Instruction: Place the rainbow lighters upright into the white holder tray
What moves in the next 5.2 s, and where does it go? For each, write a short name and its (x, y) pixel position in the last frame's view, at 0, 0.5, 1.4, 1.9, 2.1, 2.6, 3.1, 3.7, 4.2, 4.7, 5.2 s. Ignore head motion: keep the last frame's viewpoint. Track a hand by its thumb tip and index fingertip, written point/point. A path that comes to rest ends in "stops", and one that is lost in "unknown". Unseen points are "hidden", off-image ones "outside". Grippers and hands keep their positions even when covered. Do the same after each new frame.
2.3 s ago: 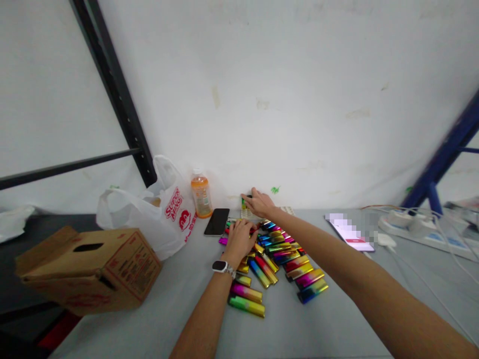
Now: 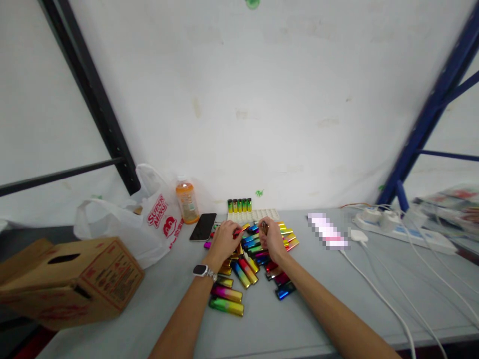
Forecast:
gold gradient lighter: (264, 228) (259, 221) (249, 207) stops
red and gold lighter: (238, 232) (240, 230) (242, 229) (242, 221) (249, 218) (264, 225) (263, 226) (259, 214) (250, 203) (244, 206) (244, 207)
blue and gold lighter: hidden hidden hidden hidden hidden hidden hidden (248, 227) (240, 228) (234, 227) (233, 225)
left hand: (243, 232)/(242, 233) (243, 235)/(242, 234) (239, 232)/(239, 231) (246, 224)/(245, 222) (252, 222)/(250, 218) (246, 227)/(248, 225) (247, 234)/(247, 235) (255, 228)/(250, 229) (244, 231)/(242, 230) (238, 226)/(236, 226) (238, 224)/(237, 224)
right hand: (264, 219)/(260, 227) (257, 212)/(259, 216) (249, 204)/(248, 203) (250, 206)/(248, 206) (255, 209)/(248, 218) (259, 221)/(262, 233) (259, 221)/(262, 232) (258, 217)/(253, 216) (248, 205)/(248, 202) (243, 205)/(241, 204) (243, 205)/(242, 203)

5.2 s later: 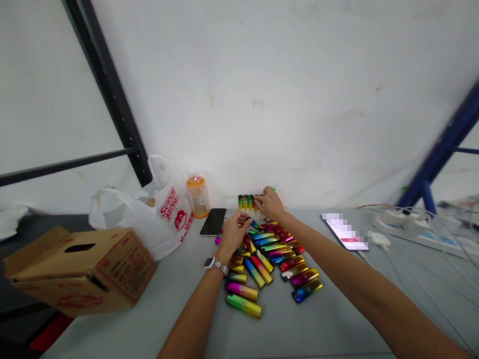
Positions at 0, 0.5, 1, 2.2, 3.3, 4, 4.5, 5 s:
blue and gold lighter: (246, 220) (255, 215) (279, 222) (264, 205) (250, 202) stops
red and gold lighter: hidden hidden hidden (250, 233) (249, 218) (279, 218) (279, 221) (279, 224)
left hand: (252, 220)/(250, 219) (261, 218)/(257, 211) (256, 226)/(259, 227) (253, 236)/(246, 243) (254, 221)/(248, 228) (258, 222)/(259, 225) (261, 225)/(260, 231) (243, 233)/(246, 233)
right hand: (256, 201)/(254, 198) (261, 215)/(257, 226) (272, 218)/(273, 229) (259, 207)/(258, 195) (248, 202)/(247, 198) (278, 211)/(273, 213) unknown

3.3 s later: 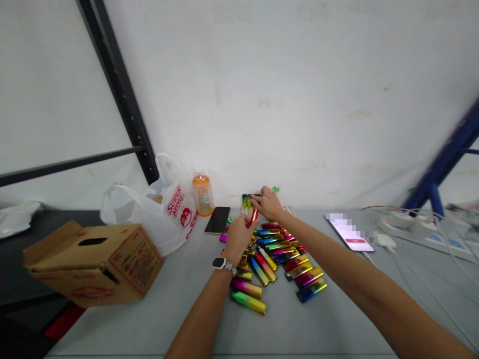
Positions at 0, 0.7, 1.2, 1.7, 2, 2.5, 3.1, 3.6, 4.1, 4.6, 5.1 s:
red and gold lighter: (254, 216) (283, 217) (284, 220) (284, 223) (274, 216) (253, 200) stops
blue and gold lighter: hidden hidden hidden hidden hidden (254, 231) (247, 222) (257, 211) (279, 224) stops
left hand: (258, 220)/(252, 226) (263, 221)/(264, 224) (265, 224)/(264, 229) (247, 231)/(251, 231) (256, 235)/(258, 230) (261, 232)/(261, 231) (255, 221)/(254, 222) (260, 217)/(259, 215) (260, 216)/(260, 218) (260, 230)/(261, 230) (256, 237)/(264, 231)
right hand: (252, 200)/(251, 197) (283, 210)/(278, 212) unknown

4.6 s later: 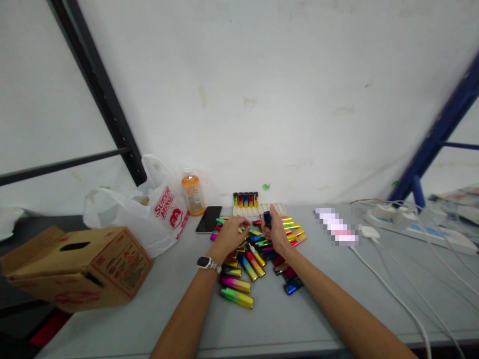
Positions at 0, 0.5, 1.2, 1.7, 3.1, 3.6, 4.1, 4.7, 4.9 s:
blue and gold lighter: (267, 219) (267, 219) (235, 199) stops
green and yellow lighter: hidden (249, 232) (247, 231) (247, 230) (261, 215) (266, 218) (271, 220) (265, 209) (264, 199)
left hand: (249, 228)/(250, 228) (245, 235)/(253, 229) (246, 238)/(252, 232) (245, 238)/(251, 232) (264, 219)/(259, 211) (251, 221)/(249, 222) (257, 227)/(260, 224) (245, 234)/(249, 230) (248, 237)/(251, 230)
right hand: (270, 205)/(264, 225) (267, 206)/(261, 215) (235, 199)/(233, 197) (234, 198)/(232, 197) (268, 207)/(263, 228) unknown

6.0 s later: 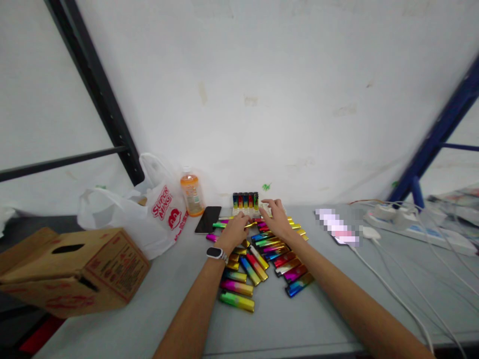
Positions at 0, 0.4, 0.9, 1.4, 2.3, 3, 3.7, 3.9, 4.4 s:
gold gradient lighter: (249, 224) (253, 220) (260, 218) (272, 221) (263, 214) (250, 201) stops
magenta and gold lighter: hidden hidden hidden hidden hidden (244, 224) (243, 225) (244, 222) (250, 210)
left hand: (246, 229)/(252, 224) (252, 224)/(255, 214) (264, 223)/(260, 210) (247, 222)/(248, 224) (236, 228)/(242, 225) (239, 231)/(248, 227) (237, 230)/(245, 226) (241, 228)/(246, 223) (251, 214)/(253, 208)
right hand: (261, 209)/(261, 201) (262, 216)/(259, 216) (264, 210)/(254, 224) (271, 209)/(269, 227) (260, 213)/(261, 214) (249, 202)/(247, 201) (250, 202)/(247, 195) (251, 203)/(250, 195) (261, 210)/(260, 213)

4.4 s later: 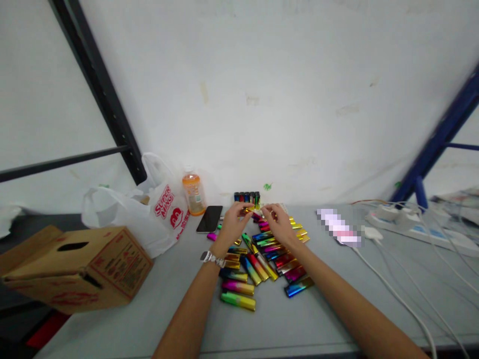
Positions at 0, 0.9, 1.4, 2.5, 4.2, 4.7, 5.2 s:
magenta and gold lighter: (251, 209) (271, 222) (272, 222) (245, 201) stops
green and yellow lighter: hidden hidden hidden (242, 236) (271, 222) (270, 221) (262, 218)
left hand: (252, 213)/(254, 207) (251, 222)/(249, 228) (251, 234)/(250, 233) (244, 244)/(245, 239) (249, 234)/(258, 229) (249, 235)/(254, 230) (249, 234)/(248, 231)
right hand: (263, 210)/(261, 213) (271, 209)/(269, 227) (272, 210)/(269, 227) (246, 201)/(244, 200) (269, 210)/(268, 227) (270, 208)/(269, 229) (260, 215)/(259, 217)

